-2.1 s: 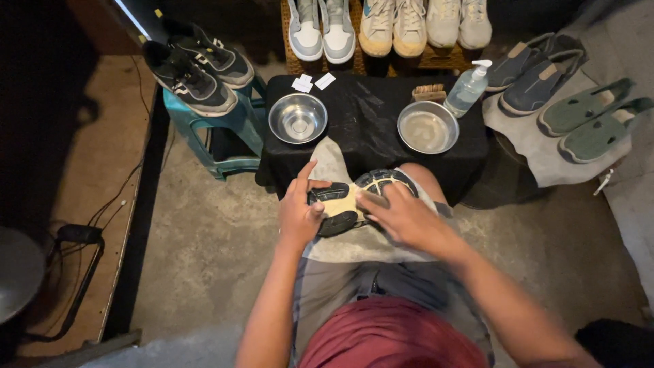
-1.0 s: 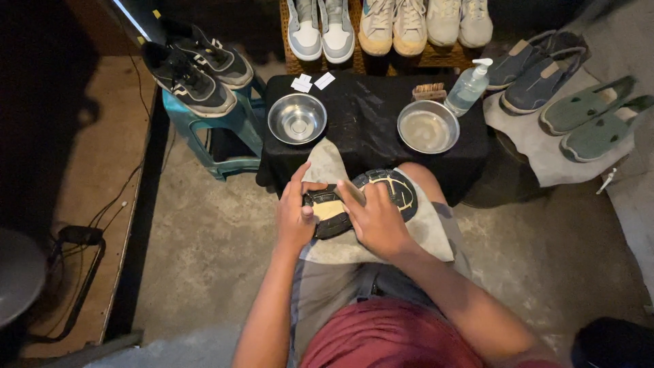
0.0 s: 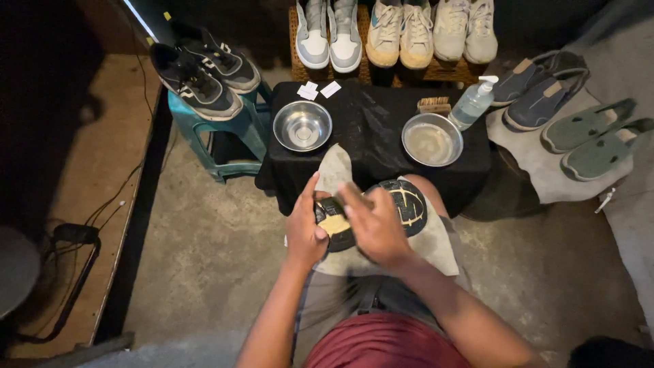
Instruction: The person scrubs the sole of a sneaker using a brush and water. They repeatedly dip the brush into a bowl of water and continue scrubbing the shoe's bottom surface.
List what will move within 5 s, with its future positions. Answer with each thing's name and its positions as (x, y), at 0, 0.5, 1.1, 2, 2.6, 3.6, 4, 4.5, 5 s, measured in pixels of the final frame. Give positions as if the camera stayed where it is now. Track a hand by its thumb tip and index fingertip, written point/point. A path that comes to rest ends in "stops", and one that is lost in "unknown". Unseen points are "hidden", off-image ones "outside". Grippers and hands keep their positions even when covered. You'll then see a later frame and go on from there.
dark brown scrub brush: (352, 201) (355, 199) (360, 204) (347, 203) (347, 202) (343, 197) (328, 205) (355, 201) (360, 201)
left hand: (324, 241)/(315, 177) (329, 237)/(312, 177) (318, 232)/(308, 179) (316, 235)/(312, 182) (303, 247)/(313, 183) (310, 246)/(306, 179) (312, 244)/(303, 179) (313, 248)/(306, 181) (312, 250)/(310, 182)
right hand: (347, 211)/(340, 189) (351, 205)/(348, 183) (352, 205)/(352, 185) (338, 204)/(336, 186) (338, 201)/(336, 183) (333, 205)/(333, 184) (322, 211)/(316, 192) (346, 202)/(344, 183) (353, 203)/(354, 177)

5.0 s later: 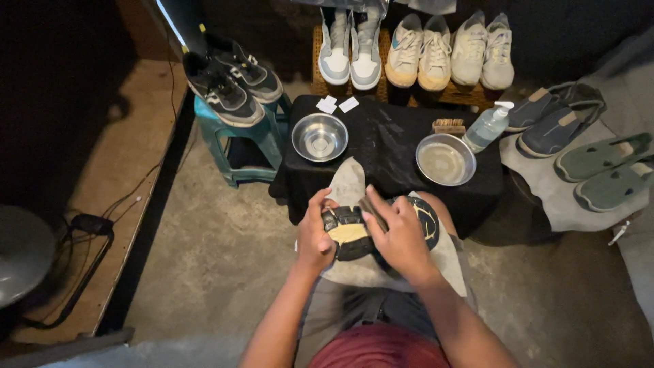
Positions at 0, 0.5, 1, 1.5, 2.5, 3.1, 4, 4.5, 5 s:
dark brown scrub brush: (373, 213) (363, 224) (335, 229) (366, 228) (353, 233) (362, 218) (343, 227) (331, 220) (375, 213)
left hand: (324, 255)/(326, 191) (312, 252)/(321, 189) (293, 260)/(320, 187) (300, 256)/(326, 188) (299, 263)/(316, 183) (302, 251)/(302, 181) (303, 262)/(315, 187) (282, 253)/(300, 173) (308, 249)/(316, 175)
right hand: (366, 214)/(369, 189) (354, 228)/(354, 207) (332, 242)/(328, 223) (361, 237)/(356, 217) (350, 247)/(339, 233) (357, 230)/(351, 214) (337, 239)/(336, 225) (322, 234)/(323, 222) (363, 221)/(365, 207)

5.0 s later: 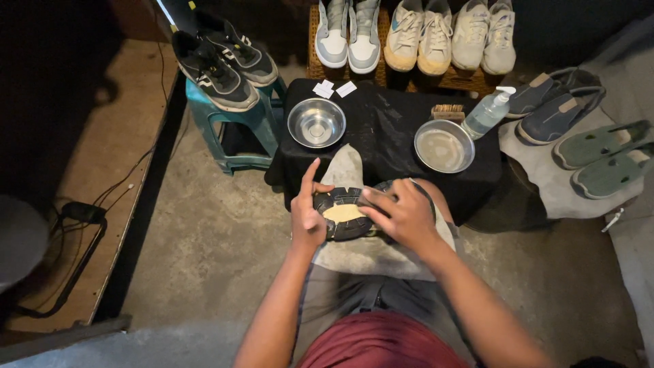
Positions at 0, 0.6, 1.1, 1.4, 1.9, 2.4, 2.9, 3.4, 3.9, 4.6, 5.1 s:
dark brown scrub brush: (375, 201) (335, 203) (336, 210) (373, 211) (330, 205) (353, 200) (368, 201) (348, 202) (325, 203) (385, 203) (408, 196)
left hand: (308, 238)/(315, 162) (284, 241)/(302, 162) (292, 235)/(312, 164) (304, 222)/(319, 165) (283, 236)/(309, 161) (310, 222)/(315, 166) (289, 229)/(312, 166) (287, 234)/(309, 161) (278, 238)/(299, 161) (311, 213)/(318, 165) (348, 194)/(335, 176)
right hand: (363, 209)/(365, 195) (324, 214)/(326, 202) (326, 222)/(326, 208) (363, 217)/(364, 203) (319, 216)/(320, 202) (341, 207)/(347, 193) (357, 205)/(359, 190) (336, 209)/(338, 195) (313, 211)/(318, 199) (372, 210)/(377, 198) (393, 201)/(407, 183)

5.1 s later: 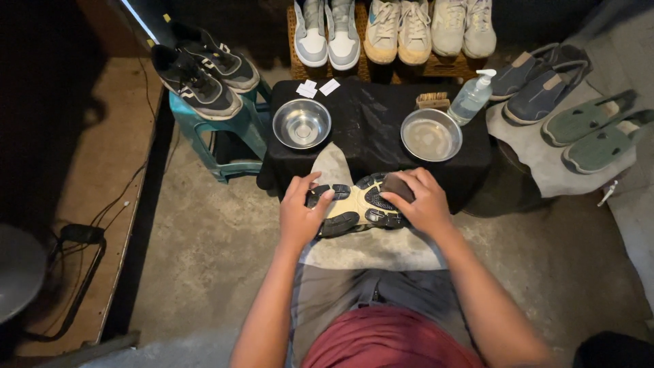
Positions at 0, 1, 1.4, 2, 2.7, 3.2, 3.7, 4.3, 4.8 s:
sneaker with black and cream sole: (360, 203) (365, 205) (367, 202) (371, 204) stops
dark brown scrub brush: (396, 188) (369, 213) (375, 212) (364, 223) (420, 192) (427, 193) (427, 199) (394, 224) (376, 236)
left hand: (334, 192)/(321, 175) (346, 205)/(349, 189) (362, 244)/(349, 181) (355, 251)/(339, 173) (356, 251)/(340, 172) (355, 250)/(339, 171) (357, 250)/(338, 167) stops
right hand: (382, 195)/(394, 175) (353, 217)/(364, 204) (359, 214)/(370, 201) (347, 229)/(355, 214) (410, 189)/(419, 187) (415, 190)/(426, 186) (415, 193)/(425, 191) (381, 222)/(390, 214) (361, 239)/(369, 226)

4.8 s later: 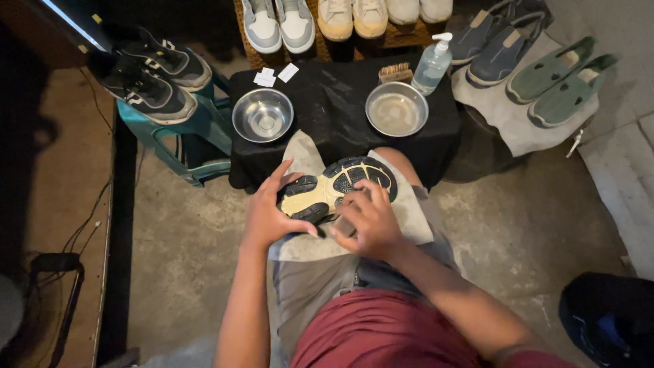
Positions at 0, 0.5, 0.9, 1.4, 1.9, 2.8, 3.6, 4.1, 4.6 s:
dark brown scrub brush: (347, 223) (339, 219) (338, 206) (316, 205) (309, 205) (322, 197) (364, 152) (357, 154) (358, 157)
right hand: (333, 228)/(338, 214) (323, 225)/(331, 210) (319, 204)/(332, 196) (302, 208)/(309, 196) (299, 209)/(304, 196) (308, 200)/(316, 191) (350, 153)/(361, 147) (343, 156)/(359, 151) (346, 159)/(363, 152)

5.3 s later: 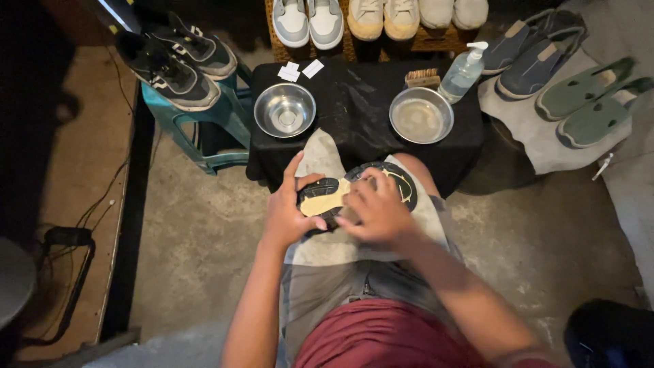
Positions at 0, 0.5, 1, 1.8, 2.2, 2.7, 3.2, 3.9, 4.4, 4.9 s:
dark brown scrub brush: (350, 214) (377, 205) (375, 210) (373, 192) (393, 172) (388, 172) (388, 191) (384, 177) (404, 193) (392, 207)
left hand: (327, 236)/(300, 155) (329, 237)/(301, 154) (326, 237)/(305, 159) (332, 235)/(308, 155) (337, 239)/(313, 158) (334, 237)/(323, 163) (336, 229)/(322, 159) (334, 229)/(319, 159) (333, 230)/(316, 156) (335, 230)/(314, 156)
right hand: (339, 221)/(347, 202) (362, 209)/(372, 195) (360, 212)/(370, 198) (363, 188)/(379, 182) (378, 173)/(391, 164) (383, 183)/(389, 153) (387, 199)/(389, 173) (377, 181)/(379, 157) (401, 204)/(399, 180) (387, 215)/(388, 190)

